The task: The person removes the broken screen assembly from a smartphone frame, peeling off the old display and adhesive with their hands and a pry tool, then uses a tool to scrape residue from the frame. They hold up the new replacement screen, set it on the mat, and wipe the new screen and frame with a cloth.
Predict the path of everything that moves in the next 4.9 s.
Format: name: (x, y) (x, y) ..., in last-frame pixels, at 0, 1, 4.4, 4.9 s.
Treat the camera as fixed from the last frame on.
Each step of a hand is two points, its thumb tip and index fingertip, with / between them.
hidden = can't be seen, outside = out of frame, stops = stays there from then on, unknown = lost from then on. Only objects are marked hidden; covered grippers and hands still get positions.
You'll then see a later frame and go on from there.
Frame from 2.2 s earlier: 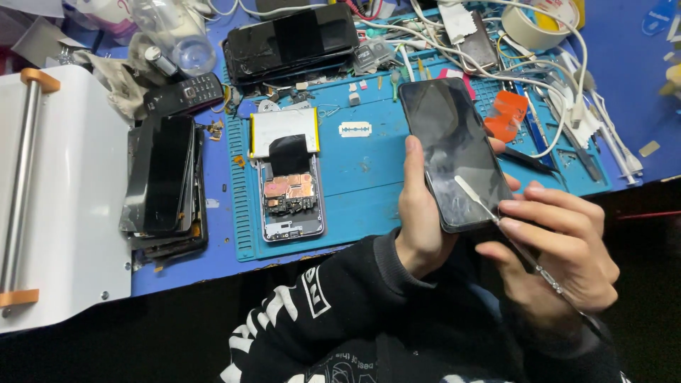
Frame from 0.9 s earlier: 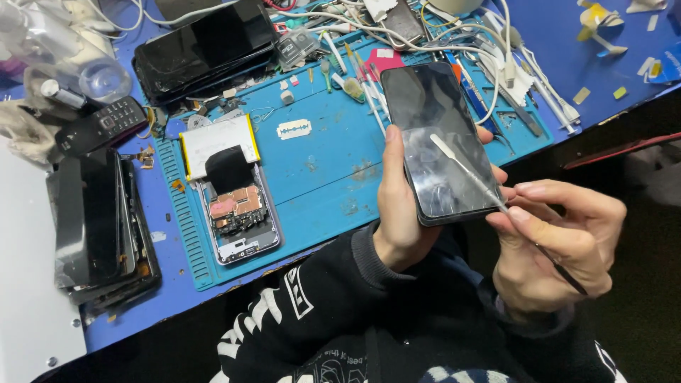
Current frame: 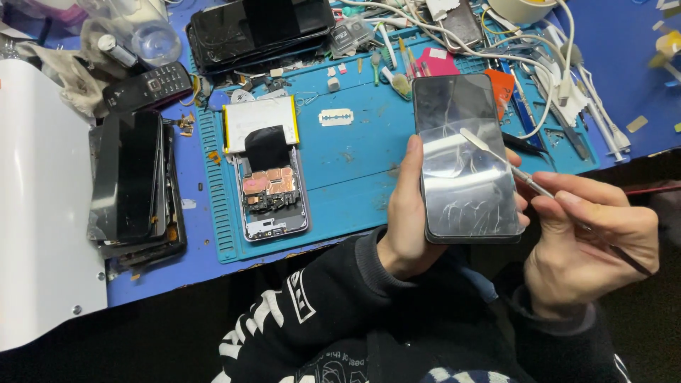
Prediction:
black phone screen assembly: (466, 157) (541, 185) hidden hidden
thin metal pry tool: (553, 200) (614, 209) hidden hidden
cracked glass screen protector: (466, 155) (543, 183) hidden hidden
left hand: (409, 138)/(498, 166) (491, 154)/(576, 209) unknown
right hand: (541, 197)/(569, 211) (609, 199)/(638, 213) (647, 332)/(636, 314) outside

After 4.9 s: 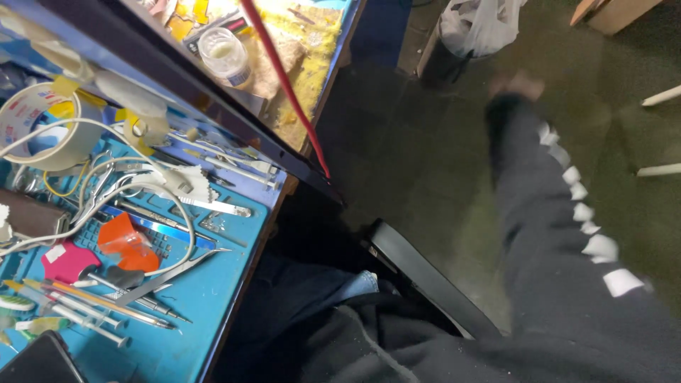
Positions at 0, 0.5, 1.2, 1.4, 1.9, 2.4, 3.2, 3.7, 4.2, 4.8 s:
thin metal pry tool: hidden hidden hidden hidden (68, 321) (55, 336) (32, 364) stops
right hand: (480, 124)/(477, 126) (430, 194)/(420, 183) (146, 275)/(134, 268) (87, 289)/(49, 293) (57, 308)/(26, 314) (67, 363)/outside (111, 315)/(98, 314) (143, 330)/(134, 326) (152, 331)/(143, 326) (142, 338)/(135, 333)

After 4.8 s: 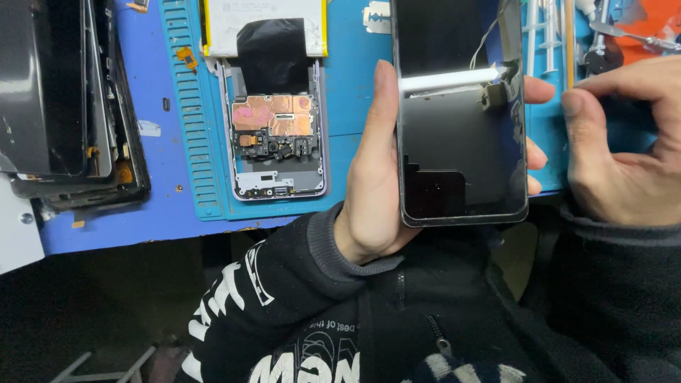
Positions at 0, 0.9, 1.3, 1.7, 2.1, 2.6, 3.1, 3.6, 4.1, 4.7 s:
black phone screen assembly: (461, 98) (487, 75) (590, 59) (619, 48) (620, 2) (515, 122) (489, 133) (480, 130) (480, 130) (523, 119)
left hand: (371, 64)/(514, 113) (436, 95)/(508, 81) (588, 179)/(521, 22) (519, 169)/(500, 59) (392, 219)/(385, 184) (304, 226)/(288, 221) (379, 236)/(368, 241) (403, 239)/(357, 226) (476, 214)/(515, 149) (536, 177)/(622, 55)
right hand: (583, 117)/(591, 107) (596, 117)/(616, 111) (531, 204)/(589, 59) outside/(570, 78) outside/(557, 2) (537, 176)/(552, 67) (510, 193)/(514, 80) (533, 173)/(567, 62) (668, 112)/(680, 80) (631, 122)/outside

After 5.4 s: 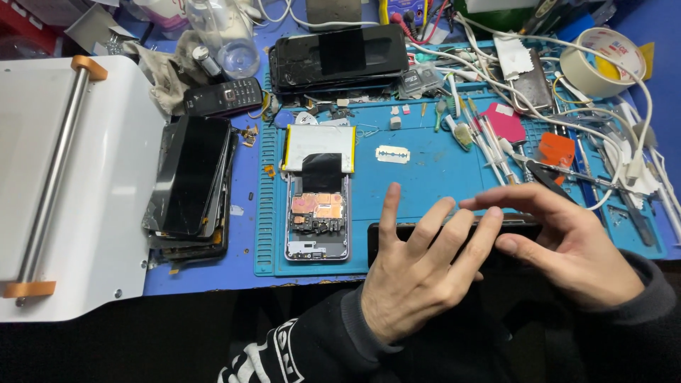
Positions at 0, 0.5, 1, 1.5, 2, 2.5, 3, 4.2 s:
black phone screen assembly: (452, 240) (461, 237) (458, 237) (446, 238) (451, 240) (446, 242) (449, 243) (438, 237)
left hand: (480, 257)/(495, 212) (491, 252)/(517, 223) (481, 273)/(505, 185) (478, 280)/(478, 172) (476, 280)/(495, 168) (472, 277)/(496, 166) (470, 261)/(510, 146) (476, 255)/(422, 205)
right hand: (503, 236)/(484, 203) (580, 156)/(448, 182) (545, 153)/(456, 181) (499, 255)/(495, 199) (487, 225)/(471, 174) (490, 233)/(463, 189) (493, 249)/(468, 188) (487, 280)/(494, 196)

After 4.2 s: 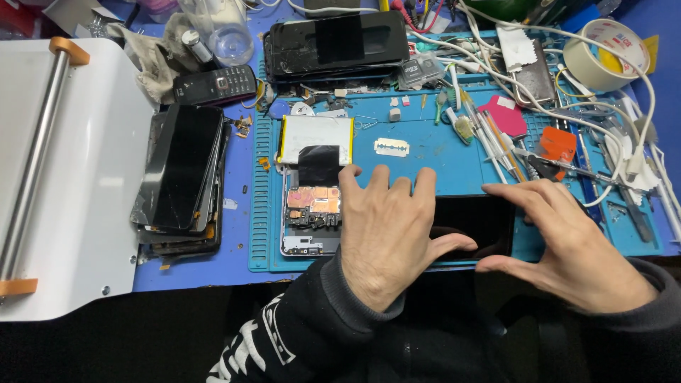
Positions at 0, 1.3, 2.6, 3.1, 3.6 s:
black phone screen assembly: (436, 230) (415, 236) stops
white cleaning cloth: (636, 173) (636, 173) (636, 173) (615, 158) outside
left hand: (474, 246)/(419, 197) (450, 292)/(466, 278) stops
right hand: (485, 272)/(491, 187) (636, 166)/(626, 160) outside (620, 169)/(639, 160) outside

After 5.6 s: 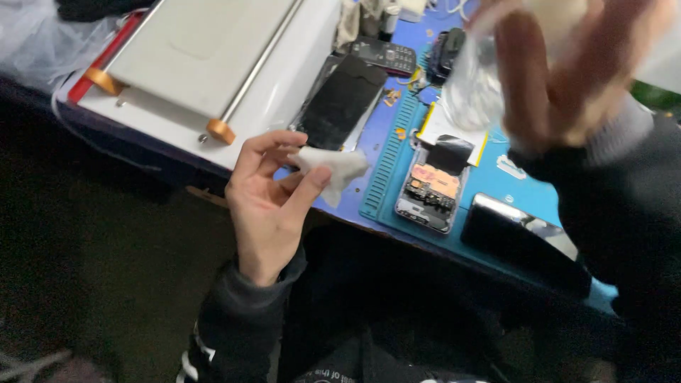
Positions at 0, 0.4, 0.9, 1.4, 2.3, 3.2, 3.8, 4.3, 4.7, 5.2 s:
white cleaning cloth: (332, 170) (355, 156) (349, 174) (371, 175) (545, 324) (599, 304) (618, 296) (630, 275) (633, 289) (632, 303)
clear plastic spray bottle: (490, 69) (440, 237) (513, 49) outside (512, 36) stops
left hand: (326, 172)/(300, 137) (354, 160)/(308, 102) (339, 164)/(299, 114) (364, 169)/(333, 119) (532, 330)/(548, 273) (558, 330)/(577, 315) (555, 323)/(570, 313) stops
right hand: (580, 53)/outside (431, 197)/(399, 178) outside outside (522, 345)/(512, 317) (575, 333)/(591, 298) (597, 317)/(611, 288) (608, 294)/(624, 264) (612, 315)/(626, 283) (615, 328)/(625, 297)

